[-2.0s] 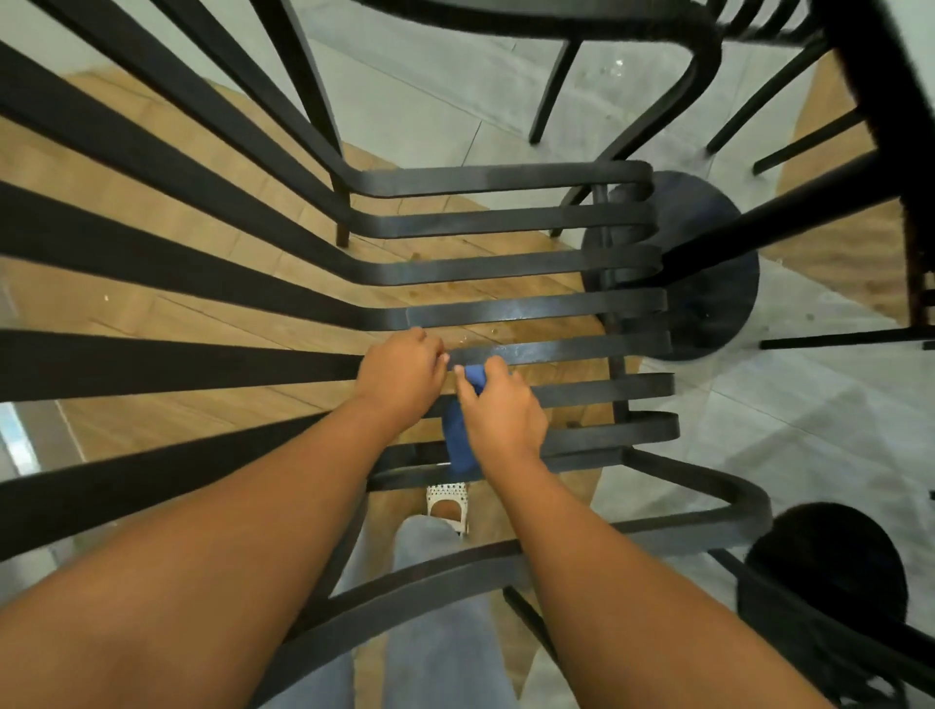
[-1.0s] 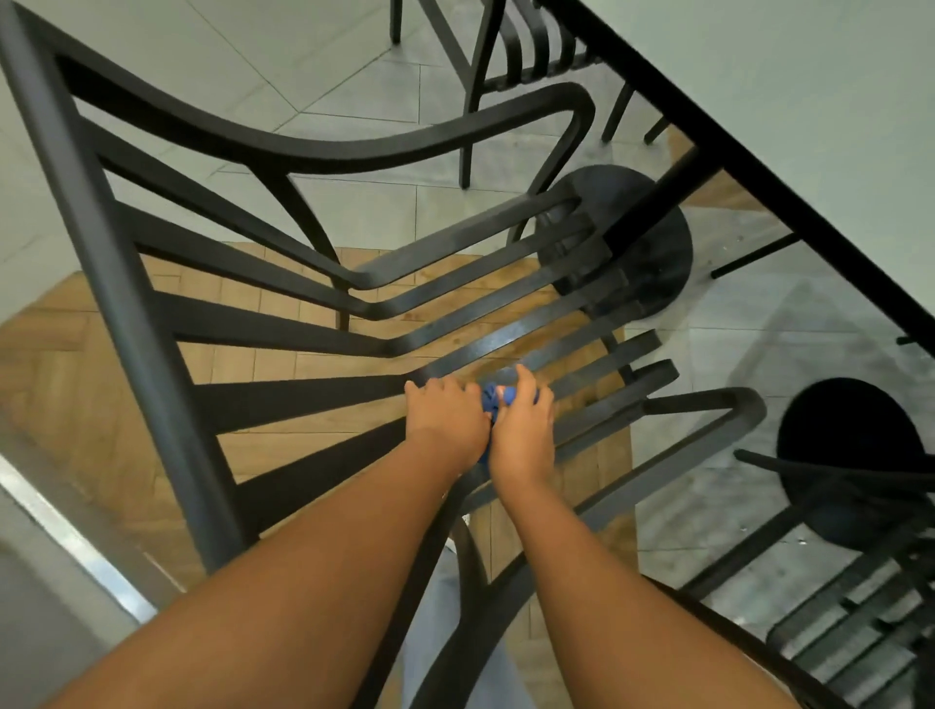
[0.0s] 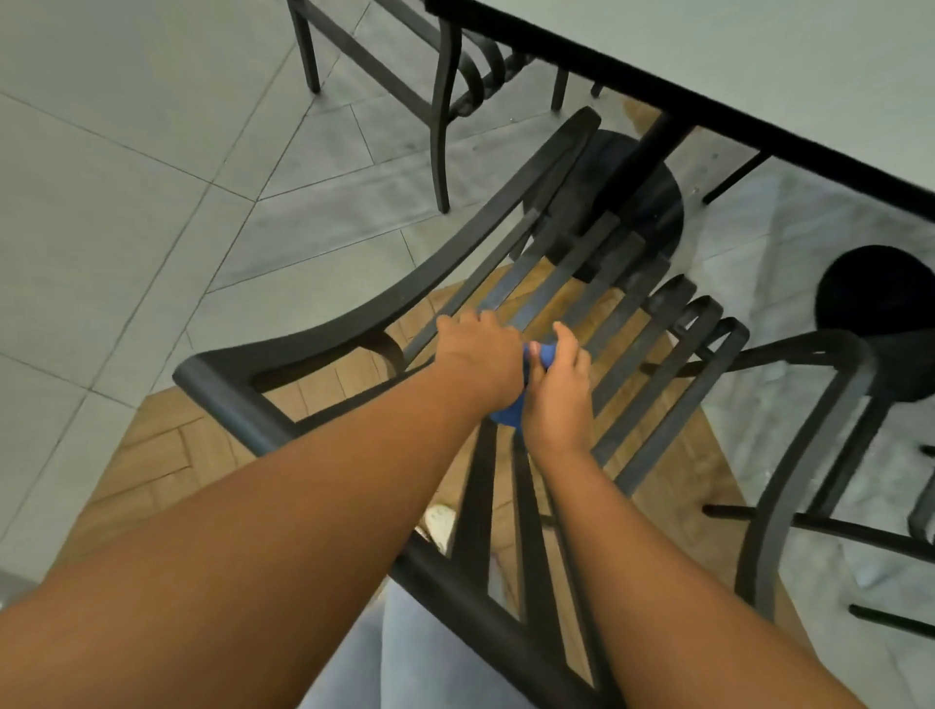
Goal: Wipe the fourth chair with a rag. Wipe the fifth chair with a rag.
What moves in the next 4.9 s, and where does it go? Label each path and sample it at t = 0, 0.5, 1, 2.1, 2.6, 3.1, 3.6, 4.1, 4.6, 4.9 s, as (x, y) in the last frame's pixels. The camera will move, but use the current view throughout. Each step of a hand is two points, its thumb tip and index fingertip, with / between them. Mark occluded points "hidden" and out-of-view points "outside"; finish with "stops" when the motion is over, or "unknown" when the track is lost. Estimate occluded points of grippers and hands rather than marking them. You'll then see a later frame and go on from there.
blue rag: (524, 380) (494, 281) (413, 177) outside outside outside outside outside outside outside
left hand: (517, 349)/(502, 324) (481, 245)/(474, 241) (383, 160)/(385, 158) outside outside outside outside outside outside outside
right hand: (537, 340)/(559, 321) (487, 258)/(515, 235) (398, 152)/(432, 143) outside outside outside outside outside outside outside

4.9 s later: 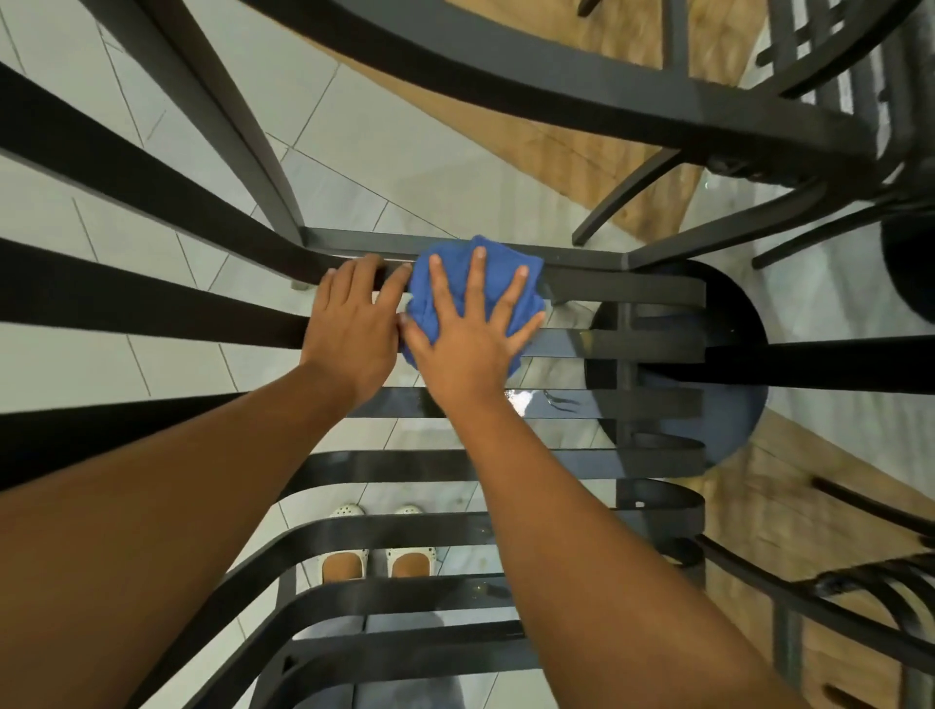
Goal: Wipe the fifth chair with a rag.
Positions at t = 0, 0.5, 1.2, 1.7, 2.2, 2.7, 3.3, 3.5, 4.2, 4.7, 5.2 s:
blue rag: (470, 297) (547, 299) (600, 303) (510, 300) (466, 300) (517, 314) (631, 355) (548, 330) (472, 392) (544, 405) (566, 463)
left hand: (389, 321)/(396, 270) (481, 288)/(480, 247) (424, 312)/(397, 263) (422, 287)/(388, 262) (403, 293)/(391, 257) (419, 283)/(393, 253) (423, 282)/(393, 249) stops
right hand: (403, 313)/(442, 251) (490, 305)/(526, 253) (551, 313)/(583, 259) (466, 331)/(482, 274) (422, 324)/(437, 270) (469, 352)/(497, 296) (587, 393)/(625, 334) (496, 359)/(542, 303) (420, 475)/(440, 385) (487, 457)/(519, 384) (499, 546)/(543, 454)

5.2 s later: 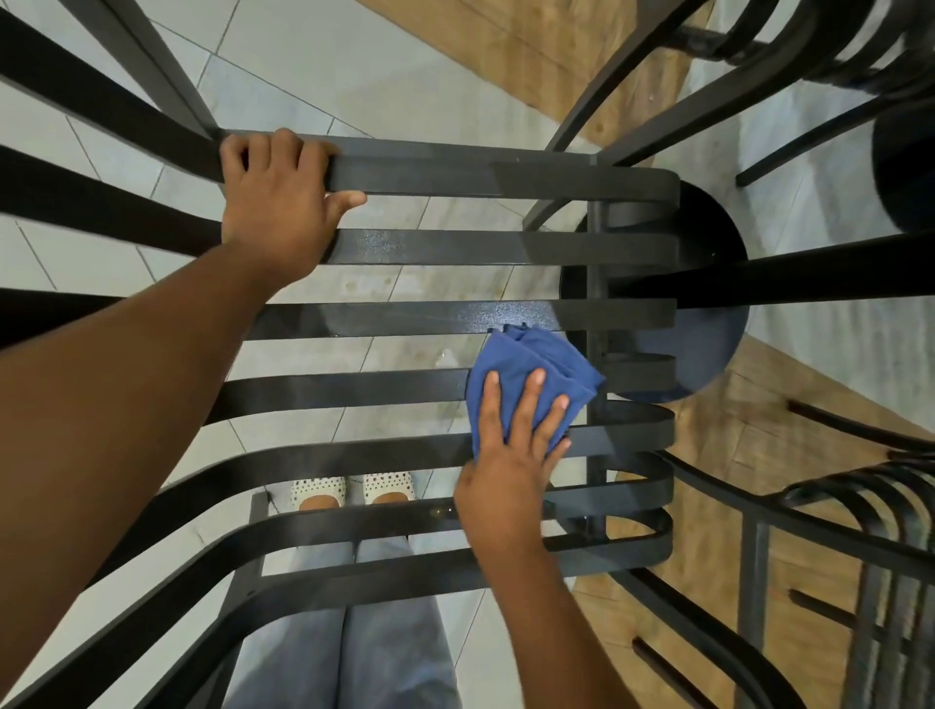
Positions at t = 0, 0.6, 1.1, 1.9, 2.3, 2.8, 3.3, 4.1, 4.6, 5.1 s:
blue rag: (529, 383) (422, 398) (439, 403) (416, 412) (306, 418) (422, 429) (442, 469) (405, 486) (414, 481) (510, 472)
left hand: (354, 182)/(310, 144) (505, 443)/(484, 362) (489, 409)/(478, 355) (464, 401)/(471, 353) (351, 423)/(340, 353) (463, 427)/(458, 363) (474, 485)/(465, 415) (458, 505)/(437, 444) (352, 478)/(340, 430) (405, 485)/(382, 421)
right hand: (462, 471)/(502, 374) (468, 287)/(505, 215) (480, 267)/(505, 213) (500, 262)/(509, 222) (500, 261)/(509, 223) (502, 260)/(509, 218) (502, 260)/(510, 212) (503, 258)/(510, 206) (366, 574)/(363, 480) (448, 518)/(465, 442)

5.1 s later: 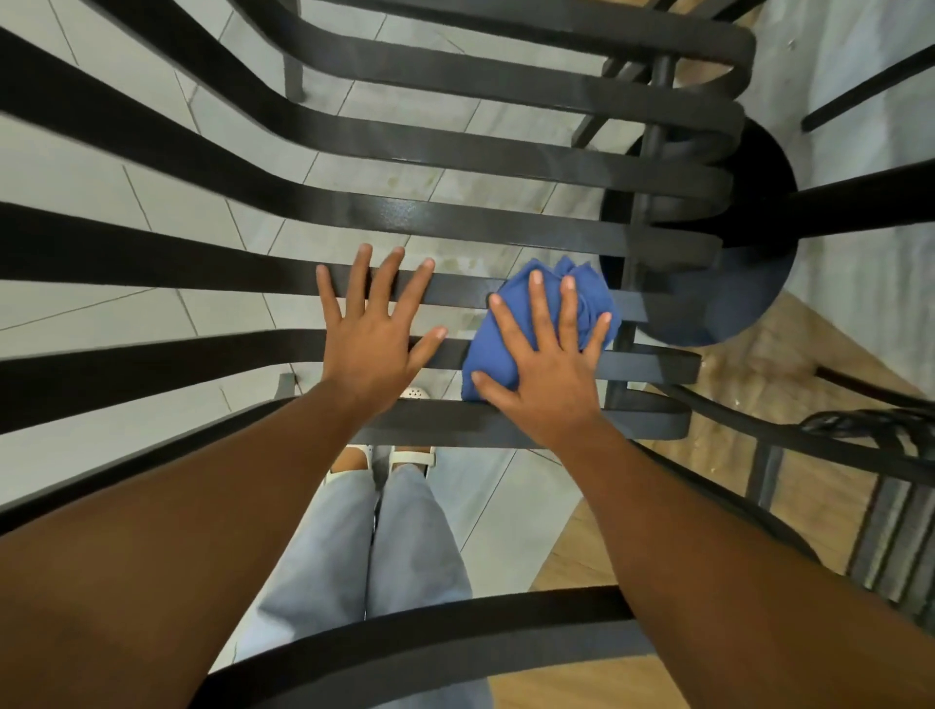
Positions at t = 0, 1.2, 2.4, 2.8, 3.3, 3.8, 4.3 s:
blue rag: (541, 325) (624, 327) (444, 353) (543, 361) (554, 363) (625, 371) (677, 380)
left hand: (439, 320)/(422, 261) (443, 306)/(448, 262) (426, 342)/(421, 284) (430, 359)/(395, 264) (451, 361)/(405, 261) (530, 368)/(507, 270) (490, 365)/(478, 275)
right hand: (475, 361)/(499, 293) (586, 328)/(614, 265) (397, 426)/(383, 346) (493, 441)/(504, 335) (497, 428)/(506, 325) (556, 427)/(592, 318) (615, 391)/(672, 331)

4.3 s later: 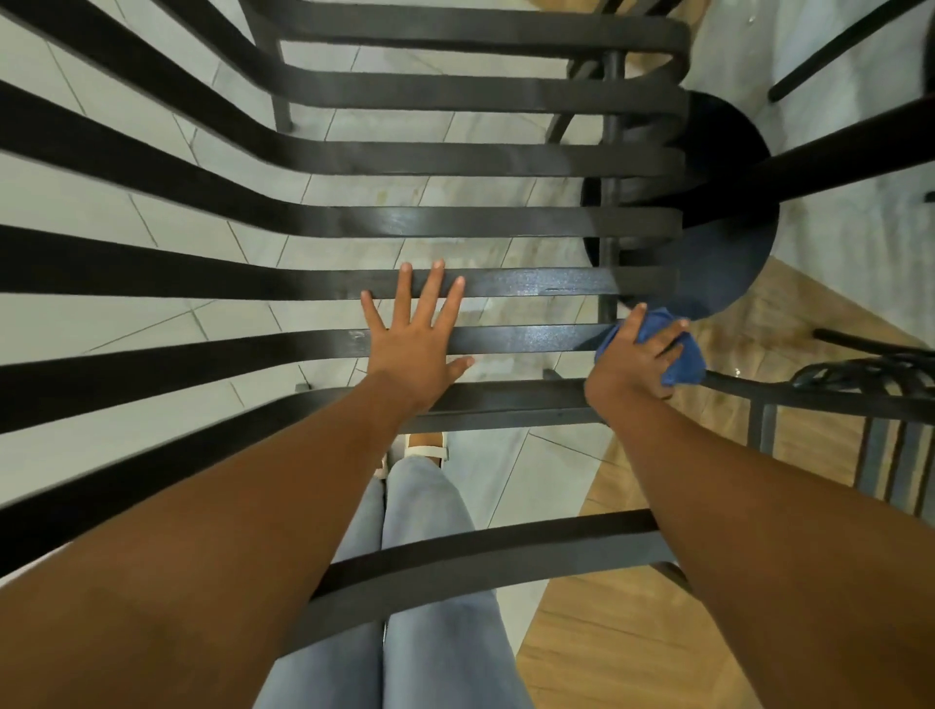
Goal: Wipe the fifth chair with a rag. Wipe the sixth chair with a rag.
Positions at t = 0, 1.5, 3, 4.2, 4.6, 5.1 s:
blue rag: (654, 348) (350, 278) outside outside outside outside
left hand: (480, 350)/(461, 271) (272, 233)/(320, 188) outside outside outside outside
right hand: (599, 364)/(645, 303) (311, 315)/(412, 259) outside outside outside outside

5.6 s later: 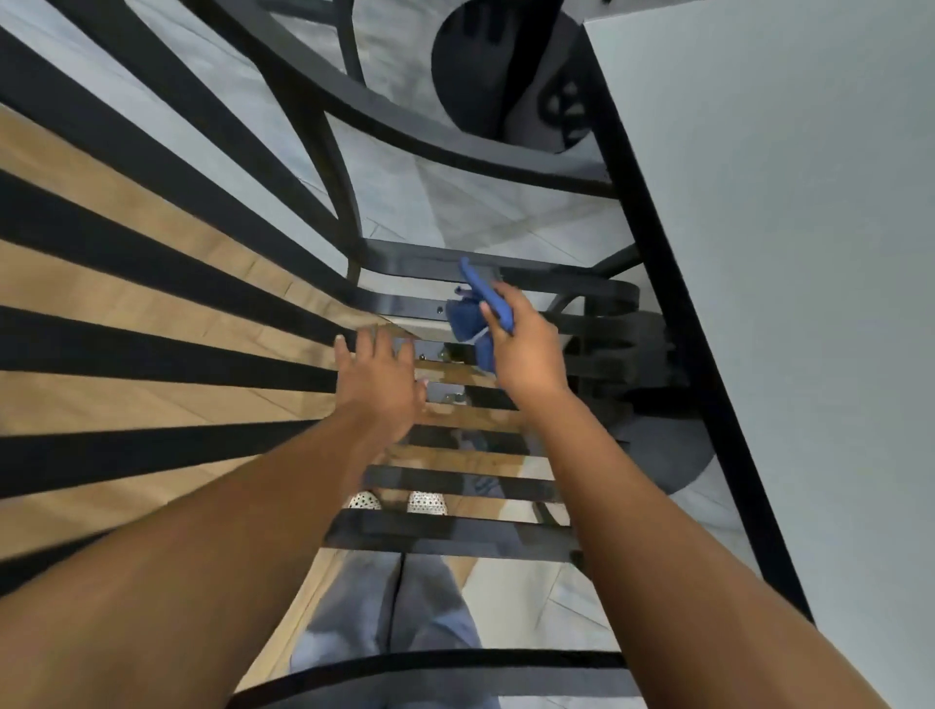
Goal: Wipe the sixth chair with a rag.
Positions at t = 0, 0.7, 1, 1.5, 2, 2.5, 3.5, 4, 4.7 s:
blue rag: (479, 311) (440, 318) (423, 306) (440, 297) (492, 303) (547, 306) (484, 315) (584, 347) (591, 348)
left hand: (424, 370)/(407, 328) (395, 321)/(387, 278) (382, 296)/(375, 291) (400, 307)/(395, 261) (418, 289)/(414, 257) (445, 280)/(431, 254) (453, 277)/(451, 247) (449, 291)/(443, 257) (462, 317)/(461, 296)
right hand: (486, 306)/(490, 280) (404, 338)/(440, 287) (430, 297)/(436, 278) (395, 302)/(409, 266) (458, 284)/(488, 255) (521, 295)/(552, 262) (463, 320)/(478, 274) (552, 348)/(590, 319) (568, 339)/(605, 315)

